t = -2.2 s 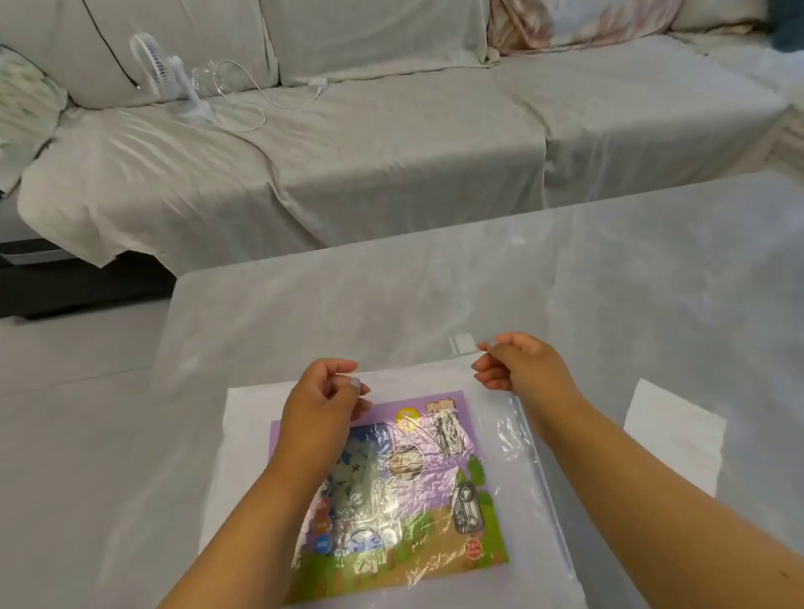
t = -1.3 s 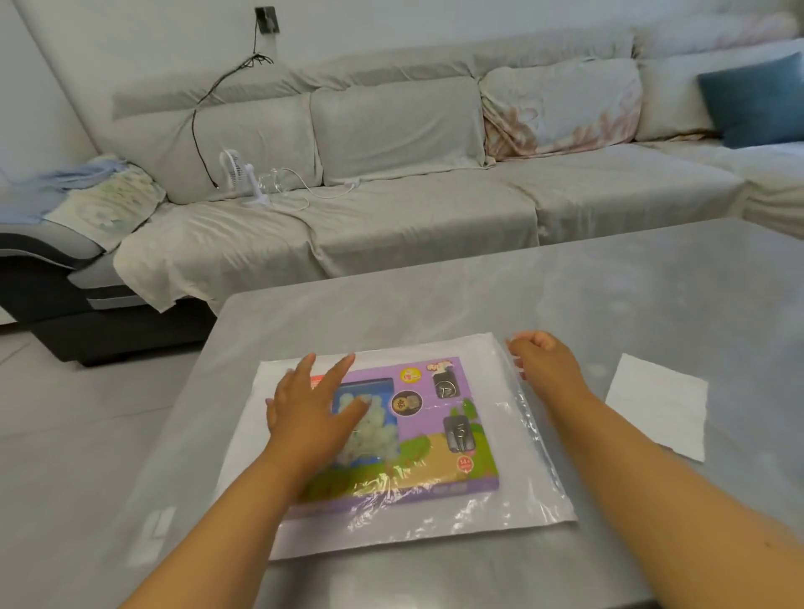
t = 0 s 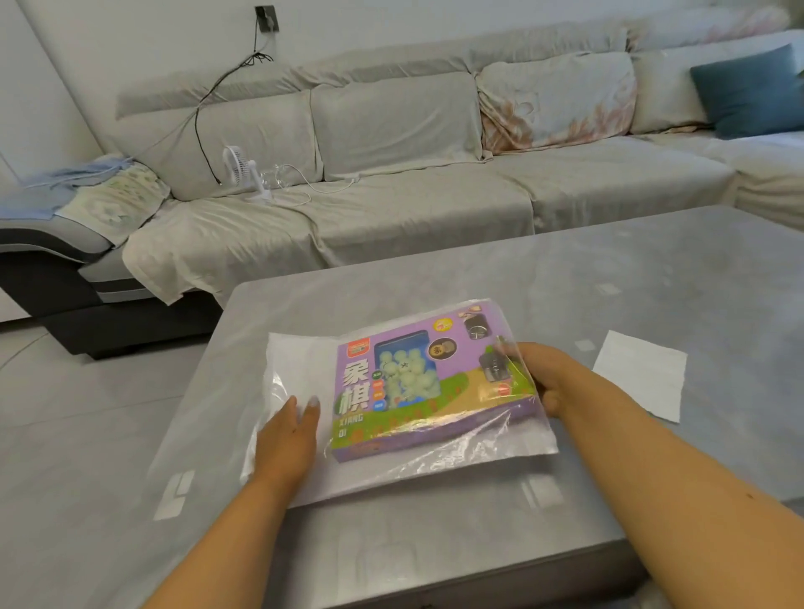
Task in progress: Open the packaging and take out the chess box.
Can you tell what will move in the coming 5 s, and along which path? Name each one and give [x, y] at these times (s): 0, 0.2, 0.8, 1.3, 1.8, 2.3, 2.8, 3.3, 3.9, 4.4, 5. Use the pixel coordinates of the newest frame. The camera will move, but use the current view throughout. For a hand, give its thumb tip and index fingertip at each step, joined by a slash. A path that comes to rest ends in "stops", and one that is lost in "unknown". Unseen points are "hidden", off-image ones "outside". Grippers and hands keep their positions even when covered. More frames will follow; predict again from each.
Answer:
white and clear plastic zip bag: [396, 402] [399, 405] [380, 405] [348, 406] [355, 367] [244, 351] [436, 334] [542, 306] [642, 284] [715, 280] [706, 289]
purple cardboard game box: [431, 383] [459, 394] [527, 352] [457, 367] [462, 354] [456, 380] [435, 398] stops
blue chess case with clear lid: [407, 373] [437, 386] [502, 343] [435, 358] [447, 339] [435, 371] [421, 381] [421, 381] [421, 381] [421, 381] [413, 383]
metal ring puzzle with crossed prongs: [477, 328] [502, 333] [584, 311] [514, 334] [531, 330] [512, 339] [498, 347] [484, 354] stops
metal double-loop puzzle: [496, 365] [521, 363] [597, 355] [524, 375] [533, 369] [526, 381] [512, 388] [498, 395] stops
left hand: [313, 400]/[303, 399] [312, 402]/[306, 412] [266, 413]/[233, 417] [369, 370]/[342, 395] [367, 390]/[367, 392] [271, 335]/[258, 321] [398, 343]/[401, 332] [444, 324]/[431, 316] [464, 345]/[459, 333] [469, 351]/[468, 340] [378, 390]/[358, 385]
right hand: [484, 355]/[479, 367] [520, 357]/[518, 363] [595, 333]/[592, 335] [520, 355]/[517, 362] [533, 350]/[532, 353] [520, 366]/[517, 371] [527, 300]/[509, 306] [611, 301]/[624, 291] [683, 325]/[712, 310] [705, 339]/[715, 326] [492, 366]/[507, 383]

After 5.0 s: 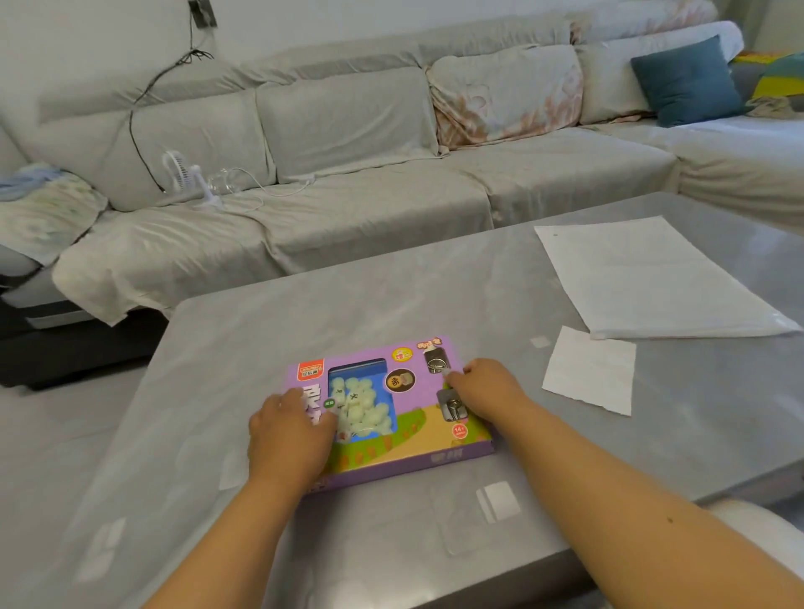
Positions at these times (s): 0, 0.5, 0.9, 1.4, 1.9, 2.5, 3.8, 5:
purple cardboard game box: [383, 409] [376, 410] [377, 417] [375, 423] [363, 426] [362, 423] [342, 372] [324, 342]
clear plastic packaging tray: hidden hidden hidden hidden hidden [448, 391] [437, 408] [391, 421]
blue chess case with clear lid: [359, 402] [351, 405] [353, 411] [351, 412] [351, 412] [351, 412] [351, 371] [381, 398]
metal ring puzzle with crossed prongs: [437, 362] [431, 357] [435, 367] [436, 373] [436, 373] [436, 373] [449, 366] [438, 438]
metal double-loop puzzle: [452, 406] [446, 402] [450, 412] [449, 418] hidden hidden [440, 411] [412, 462]
left hand: [328, 408]/[308, 404] [324, 415]/[294, 404] [326, 417]/[295, 406] [400, 436]/[375, 396] [461, 438]/[411, 376] [460, 464]/[439, 404] [437, 444]/[431, 388] [339, 408]/[346, 392]
right hand: [447, 372]/[463, 389] [439, 369]/[452, 383] [443, 369]/[465, 385] [440, 368]/[454, 380] [440, 362]/[428, 378] [455, 406]/[455, 405] [449, 395]/[455, 359] [436, 436]/[410, 434]

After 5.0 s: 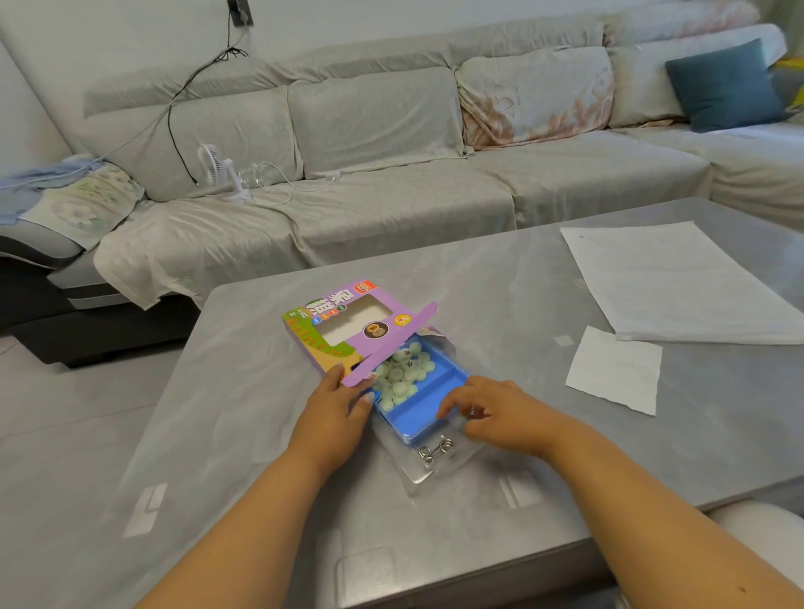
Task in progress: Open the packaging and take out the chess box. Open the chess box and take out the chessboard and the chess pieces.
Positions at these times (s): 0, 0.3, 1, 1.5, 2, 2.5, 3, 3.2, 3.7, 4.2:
purple cardboard game box: [356, 329] [366, 335] [388, 325] [392, 319] [399, 315] [415, 292] [436, 281] [460, 281] [487, 269] [487, 266]
clear plastic packaging tray: [417, 408] [403, 425] [412, 420] [417, 418] [422, 413] [430, 396] [439, 406] stops
blue chess case with clear lid: [410, 384] [393, 401] [407, 396] [412, 394] [417, 390] [424, 373] [434, 383] stops
metal ring puzzle with crossed prongs: [465, 424] [461, 445] stops
metal double-loop puzzle: [435, 450] [402, 451] stops
left hand: [368, 393]/[373, 378] [349, 421]/[337, 408] [370, 407]/[352, 370] [374, 403]/[352, 367] [375, 403]/[359, 370] [384, 406]/[355, 373] [386, 415]/[367, 380] [386, 413]/[370, 382] stops
right hand: [461, 423]/[437, 420] [456, 418]/[431, 419] [456, 332]/[462, 361] [455, 330]/[465, 345] [446, 316]/[459, 323] [473, 306]/[472, 312] [471, 290]/[479, 293] [514, 274]/[521, 281] [479, 297]/[466, 291] [506, 300]/[486, 281]

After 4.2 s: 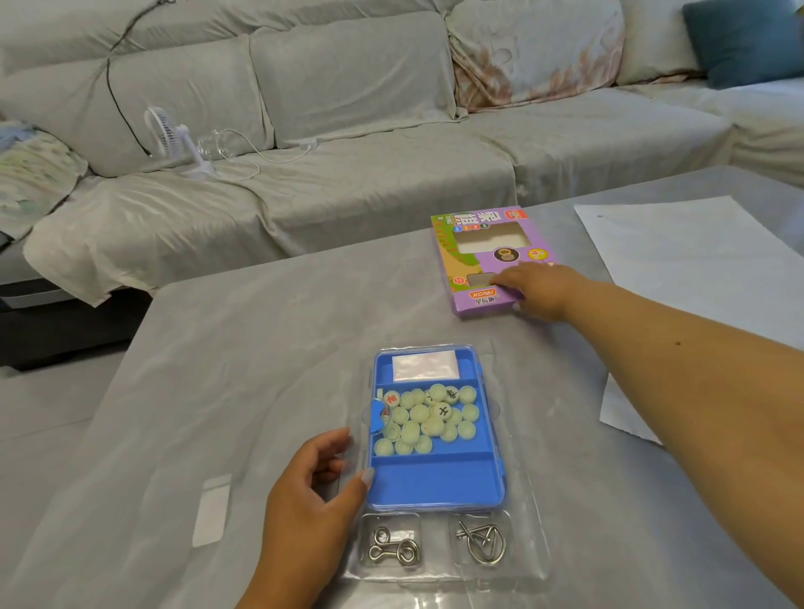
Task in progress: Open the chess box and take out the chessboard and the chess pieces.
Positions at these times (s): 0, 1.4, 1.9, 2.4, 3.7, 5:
clear plastic packaging tray: [441, 455] [386, 436] [387, 438] [391, 434] [391, 434] [395, 444]
blue chess case with clear lid: [433, 424] [376, 413] [377, 416] [380, 413] [380, 413] [386, 420]
metal ring puzzle with crossed prongs: [482, 541] [449, 485] [491, 417] [532, 350] stops
metal double-loop puzzle: [393, 547] [393, 547] [393, 547] [393, 547] [528, 355] [518, 337]
folded pinkish-white chessboard sheet: [425, 367] [343, 371] [344, 372] [346, 370] [346, 370] [338, 394]
left hand: [369, 471]/[350, 434] [332, 474]/[328, 441] [328, 471]/[326, 438] [330, 472]/[330, 437] [329, 467]/[329, 435] [397, 491]/[387, 458]
right hand: [518, 302]/[492, 277] [455, 469]/[469, 486] [435, 405]/[454, 427] [527, 346]/[532, 329] [529, 362]/[535, 342] [387, 369]/[425, 366]

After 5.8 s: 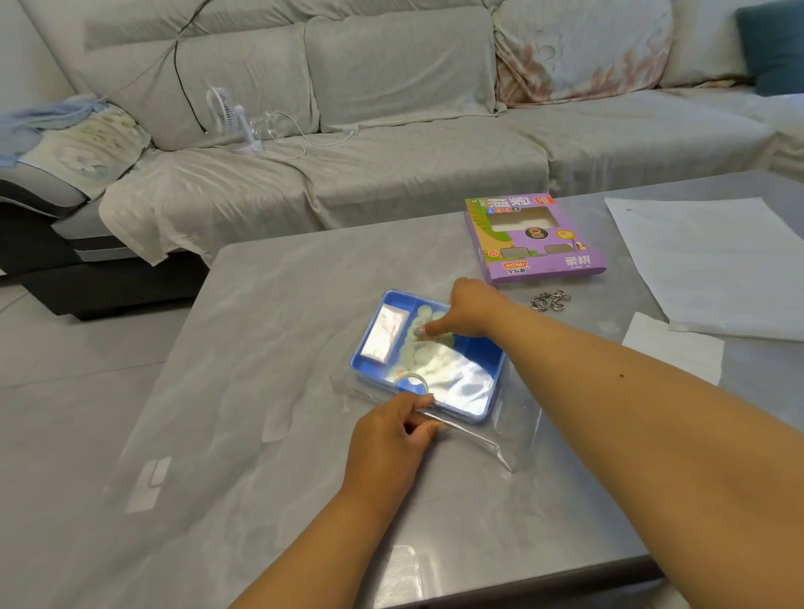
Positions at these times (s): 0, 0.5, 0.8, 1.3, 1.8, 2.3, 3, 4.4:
clear plastic packaging tray: [435, 383] [448, 373] [448, 373] [448, 373] [448, 373] [448, 373] [393, 275] [439, 247]
blue chess case with clear lid: [430, 354] [418, 300] [347, 345] [338, 353] [339, 354] [337, 354] [324, 355] [370, 368]
folded white instruction leaflet: hidden [461, 361] [461, 361] [448, 343] [531, 296] [530, 289] stops
folded pinkish-white chessboard sheet: [384, 333] [374, 259] [295, 325] [291, 340] [296, 340] [292, 341] [277, 340] [330, 326]
left hand: [439, 417]/[432, 392] [361, 355]/[382, 364] [336, 368]/[342, 352] [324, 373]/[325, 356] [323, 371]/[324, 357] [321, 372]/[321, 358] [305, 375]/[302, 355] [348, 375]/[360, 359]
right hand: [414, 331]/[454, 316] [426, 257]/[442, 272] [429, 290]/[438, 307] [455, 314]/[467, 328] [556, 293]/[555, 304] [534, 361]/[488, 335] [445, 293]/[447, 286] [393, 324]/[402, 344]

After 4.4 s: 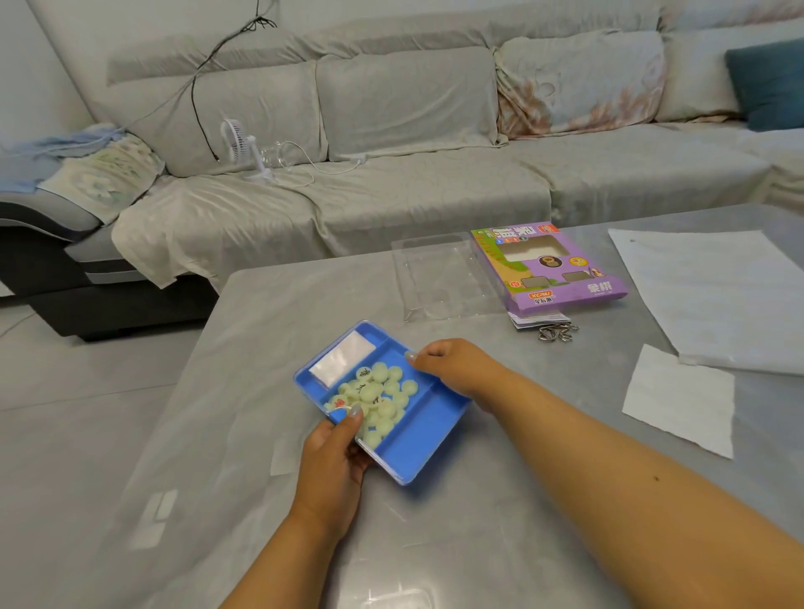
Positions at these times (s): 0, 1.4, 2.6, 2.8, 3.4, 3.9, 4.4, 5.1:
blue chess case with clear lid: [382, 401] [425, 413] [412, 428] [410, 429] [402, 437] [372, 406] [363, 344] [360, 347]
folded pinkish-white chessboard sheet: [343, 358] [427, 460] [431, 469] [431, 469] [405, 465] [369, 418] [417, 355] [405, 427]
left hand: [360, 407]/[372, 390] [391, 422]/[395, 432] [467, 457]/[379, 414] [475, 471]/[379, 412] [314, 402]/[329, 405] [286, 432]/[300, 451] [325, 398]/[326, 393] [394, 414]/[392, 415]
right hand: [404, 355]/[412, 375] [452, 384]/[450, 382] [475, 403]/[466, 416] [479, 406]/[464, 418] [403, 442]/[415, 422] [404, 406]/[401, 414] [444, 364]/[430, 373] [406, 416]/[443, 432]

